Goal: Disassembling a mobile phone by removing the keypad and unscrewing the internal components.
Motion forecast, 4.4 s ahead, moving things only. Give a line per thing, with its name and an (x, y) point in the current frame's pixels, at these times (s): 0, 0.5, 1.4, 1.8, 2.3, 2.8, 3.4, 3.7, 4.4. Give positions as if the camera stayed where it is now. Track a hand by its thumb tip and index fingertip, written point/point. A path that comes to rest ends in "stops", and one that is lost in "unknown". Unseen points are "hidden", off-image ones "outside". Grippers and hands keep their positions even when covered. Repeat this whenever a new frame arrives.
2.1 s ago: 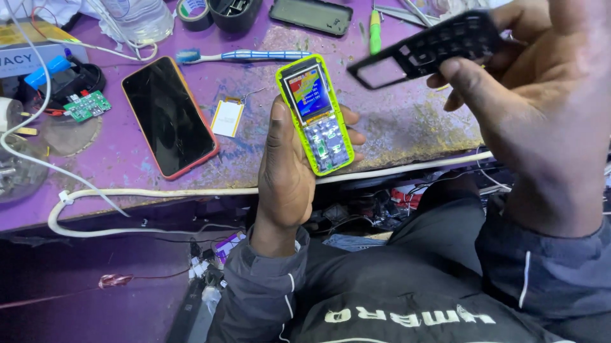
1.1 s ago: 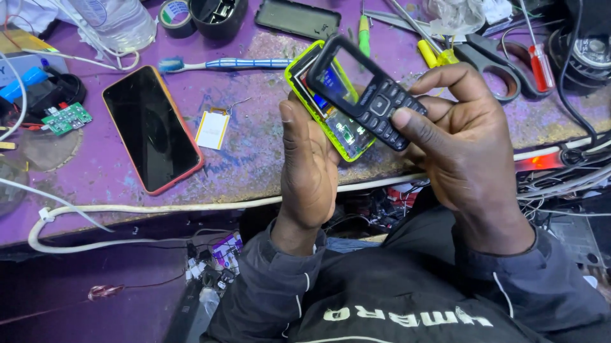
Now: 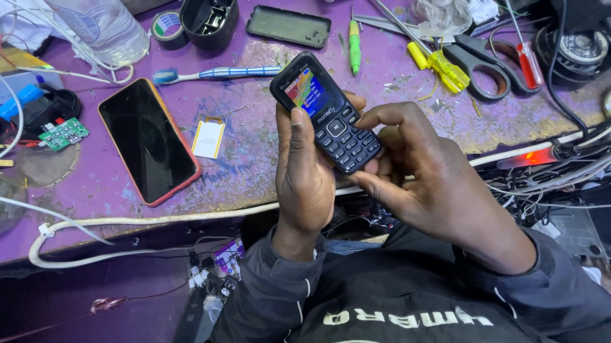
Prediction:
lime green phone body: (325, 112) (330, 118) (336, 125) (339, 135) (351, 139) (349, 141) (394, 136) (391, 138) (389, 130)
black phone front cover with keypad: (326, 112) (330, 118) (334, 126) (337, 135) (349, 140) (346, 142) (393, 138) (390, 139) (383, 129)
left hand: (295, 114)/(322, 91) (307, 114)/(340, 98) (310, 115)/(347, 103) (314, 120)/(338, 100) (325, 117)/(343, 144) (321, 115)/(332, 151) (356, 153)/(354, 183) (359, 152)/(355, 183) (359, 124)/(376, 144)
right hand: (356, 181)/(363, 131) (363, 175)/(372, 138) (361, 181)/(377, 183) (365, 150)/(392, 174) (365, 182)/(392, 190) (355, 207)/(381, 202) (415, 133)/(415, 175) (414, 128)/(421, 173) (403, 127)/(397, 58)

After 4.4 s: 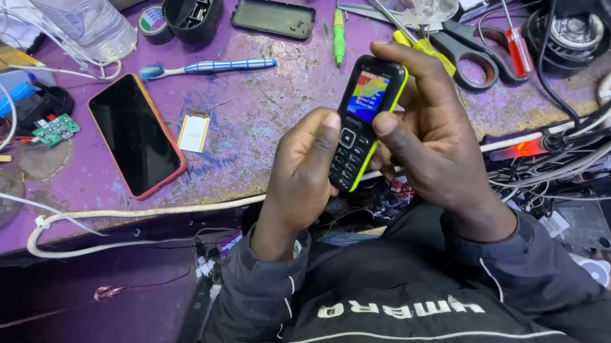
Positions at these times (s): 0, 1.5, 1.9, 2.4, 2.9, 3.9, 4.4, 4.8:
lime green phone body: (368, 124) (353, 133) (352, 137) (347, 138) (333, 125) (335, 137) stops
black phone front cover with keypad: (363, 123) (343, 127) (343, 129) (333, 131) (332, 120) (334, 145) (337, 148) (332, 146)
left hand: (337, 119)/(359, 138) (327, 157)/(313, 131) (324, 156)/(313, 137) (323, 154)/(323, 140) (309, 151)/(311, 147) (322, 150)/(317, 139) (328, 156)/(323, 149) (322, 151)/(322, 145)
right hand: (379, 121)/(376, 49) (359, 138)/(364, 119) (356, 140)/(361, 122) (346, 146)/(345, 125) (358, 147)/(377, 68) (347, 144)/(344, 129) (348, 142)/(349, 133) (337, 147)/(337, 130)

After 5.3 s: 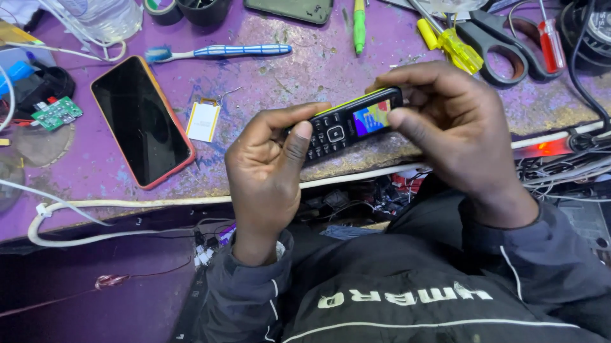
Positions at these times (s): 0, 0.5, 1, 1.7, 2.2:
lime green phone body: (344, 123) (361, 120) (357, 129) (348, 126) (325, 119)
black phone front cover with keypad: (344, 129) (362, 125) (357, 135) (348, 129) (324, 121)
left hand: (309, 126)/(314, 113) (307, 122)/(318, 115) (300, 123)/(313, 128) (289, 118)/(308, 109) (339, 140)/(320, 80)
right hand: (381, 118)/(381, 82) (412, 96)/(413, 80) (411, 113)/(389, 102) (405, 128)/(388, 106) (392, 82)/(365, 78)

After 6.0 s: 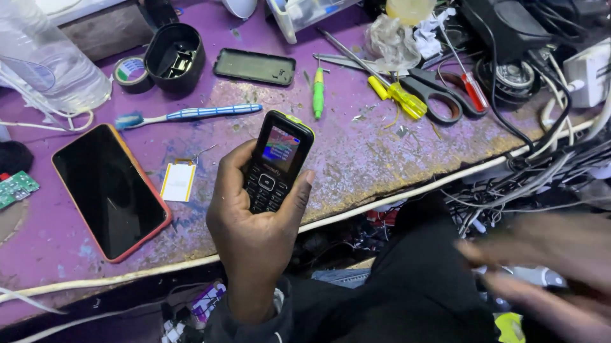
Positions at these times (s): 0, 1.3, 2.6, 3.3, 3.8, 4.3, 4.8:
lime green phone body: (276, 167) (232, 164) (257, 159) (259, 150) (281, 143) stops
black phone front cover with keypad: (274, 169) (227, 169) (254, 162) (253, 153) hidden hidden hidden
green precision screwdriver: (318, 91) (296, 55) (356, 111) (353, 103) (357, 105) (325, 118) (321, 116)
black phone back cover: (254, 67) (248, 68) (307, 115) (296, 109) stops
left hand: (311, 174)/(265, 147) (263, 179)/(230, 147) (291, 171)/(244, 141) (281, 168)/(251, 132) (289, 145)/(299, 136) (295, 154)/(298, 139) (292, 155)/(296, 138)
right hand: (490, 289)/(457, 246) (285, 86)/(281, 50) (342, 130)/(336, 122) (349, 113)/(344, 106) (333, 118)/(336, 112) (309, 134)/(310, 131) (303, 138)/(306, 134)

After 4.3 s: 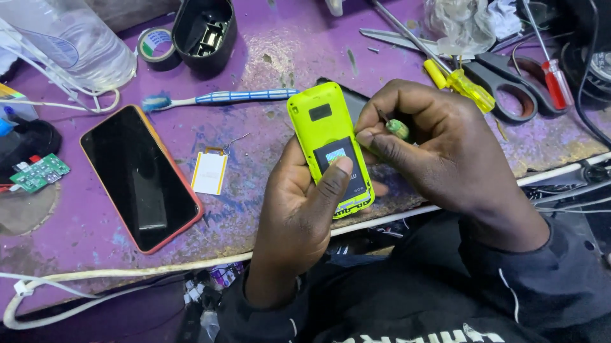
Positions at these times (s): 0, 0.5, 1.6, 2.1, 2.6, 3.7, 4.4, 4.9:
lime green phone body: (331, 150) (329, 149) (320, 148) (312, 148) (306, 145) (308, 145) (308, 148) (316, 151)
green precision screwdriver: (397, 129) (394, 123) (421, 115) (466, 135) (422, 136) (414, 135) (409, 137) (417, 147)
left hand: (348, 162)/(347, 139) (345, 163)/(345, 138) (334, 156)/(339, 131) (325, 156)/(331, 134) (324, 154)/(328, 132) (324, 152)/(332, 131) (324, 153)/(326, 135) (334, 157)/(334, 147)
right hand: (363, 136)/(364, 133) (354, 139)/(358, 134) (404, 133)/(384, 87) (455, 151)/(471, 117) (409, 140)/(444, 122) (387, 143)/(409, 115) (372, 144)/(412, 95) (412, 153)/(426, 125)

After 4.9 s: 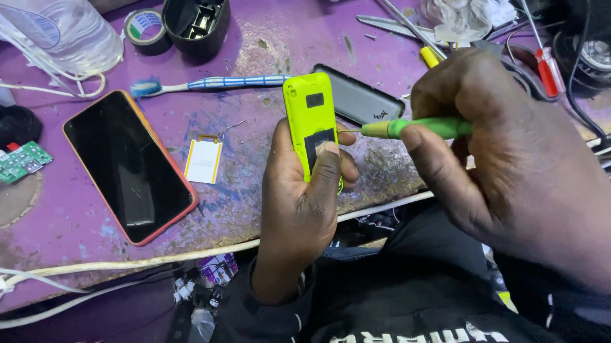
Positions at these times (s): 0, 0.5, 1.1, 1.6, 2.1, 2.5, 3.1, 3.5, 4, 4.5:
lime green phone body: (313, 134) (316, 136) (321, 136) (317, 136) (317, 135) (317, 135) (316, 134) (318, 133) (324, 136) (337, 144)
green precision screwdriver: (415, 128) (418, 136) (419, 135) (416, 131) (419, 129) (421, 127) (456, 113) (450, 114) (485, 108) (435, 137)
left hand: (331, 140)/(331, 130) (335, 142)/(333, 135) (337, 147)/(339, 137) (336, 147)/(335, 136) (334, 147)/(332, 139) (336, 147)/(332, 137) (334, 144)/(337, 132) (337, 143)/(340, 132) (343, 145)/(337, 118) (353, 149)/(354, 123)
right hand: (411, 134)/(424, 107) (413, 148)/(412, 108) (410, 143)/(436, 114) (405, 143)/(433, 106) (410, 145)/(425, 106) (403, 143)/(436, 109) (442, 101)/(462, 102) (435, 104)/(454, 106) (469, 101)/(494, 88) (432, 133)/(461, 96)

